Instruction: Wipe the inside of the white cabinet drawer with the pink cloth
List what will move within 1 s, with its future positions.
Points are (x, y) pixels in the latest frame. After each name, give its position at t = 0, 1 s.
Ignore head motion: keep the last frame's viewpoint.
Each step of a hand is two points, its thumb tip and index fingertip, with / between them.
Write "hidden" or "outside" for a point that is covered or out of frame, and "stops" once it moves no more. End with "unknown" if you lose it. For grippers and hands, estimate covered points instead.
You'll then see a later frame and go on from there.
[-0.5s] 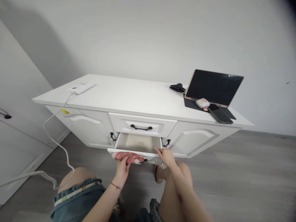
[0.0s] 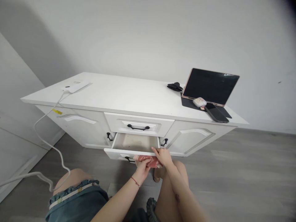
pink cloth: (117, 162) (96, 171)
white drawer with black handle: (135, 157) (135, 151)
right hand: (153, 148)/(157, 156) (153, 148)/(155, 146)

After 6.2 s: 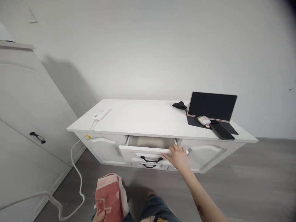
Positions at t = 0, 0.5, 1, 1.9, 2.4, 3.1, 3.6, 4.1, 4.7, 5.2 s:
pink cloth: hidden (113, 195) (109, 201) (145, 150) (144, 165) (145, 166) (144, 165) (144, 141) (161, 156) (167, 154)
white drawer with black handle: (152, 155) (152, 161) (152, 169) (153, 183) (153, 182) (154, 184) (154, 184) (155, 183) stops
right hand: (163, 152)/(170, 151) (164, 159)/(171, 159) (166, 168)/(173, 168) (169, 182)/(176, 183) stops

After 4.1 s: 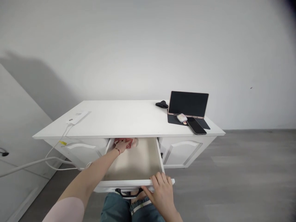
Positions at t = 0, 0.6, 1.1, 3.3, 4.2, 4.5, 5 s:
pink cloth: (127, 143) (143, 157) (149, 154) (88, 151) (103, 169) (137, 164) (149, 168)
white drawer with black handle: (130, 187) (131, 187) (132, 186) (129, 180) (129, 166) stops
left hand: (125, 147)/(131, 141) (134, 165)/(148, 160) (144, 159)/(153, 161) (78, 160)/(82, 152) (113, 169)/(109, 163) (138, 171)/(140, 162) (154, 178)/(160, 172)
right hand: (144, 183)/(151, 183) (145, 184)/(151, 183) (144, 184)/(151, 183) (143, 175)/(151, 172) (155, 158)/(154, 155) (159, 156)/(154, 154) (161, 154)/(154, 154)

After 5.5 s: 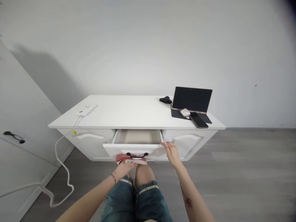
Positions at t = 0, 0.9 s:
pink cloth: (130, 159) (134, 152)
left hand: (127, 166)/(135, 164) (134, 160)/(144, 156)

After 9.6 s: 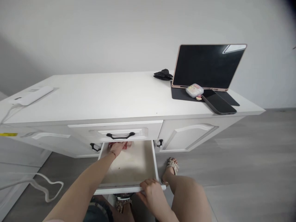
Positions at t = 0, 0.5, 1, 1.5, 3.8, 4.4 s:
pink cloth: hidden (121, 167) (83, 172) (80, 200) (105, 169) (125, 166)
white drawer with black handle: (125, 192) (124, 193) (122, 189) (123, 168) (124, 164) (124, 162)
right hand: (140, 193)/(141, 191) (141, 193)/(141, 189) (151, 186)/(153, 181) (148, 164)/(152, 160) (154, 152)/(153, 157) (154, 152)/(154, 158)

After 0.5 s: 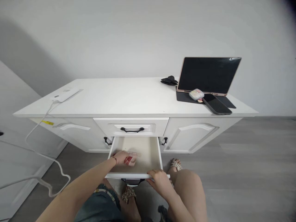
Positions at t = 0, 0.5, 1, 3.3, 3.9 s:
pink cloth: (130, 159) (102, 157) (99, 179) (116, 159) (134, 157)
white drawer with black handle: (134, 178) (132, 175) (133, 159) (134, 154) (133, 153)
left hand: (128, 162)/(127, 163) (99, 159)/(100, 151) (98, 179)/(96, 175) (116, 156)/(114, 155) (131, 154)/(129, 153)
right hand: (149, 179)/(148, 176) (157, 174)/(159, 171) (155, 157)/(158, 154) (160, 146)/(159, 151) (160, 146)/(160, 152)

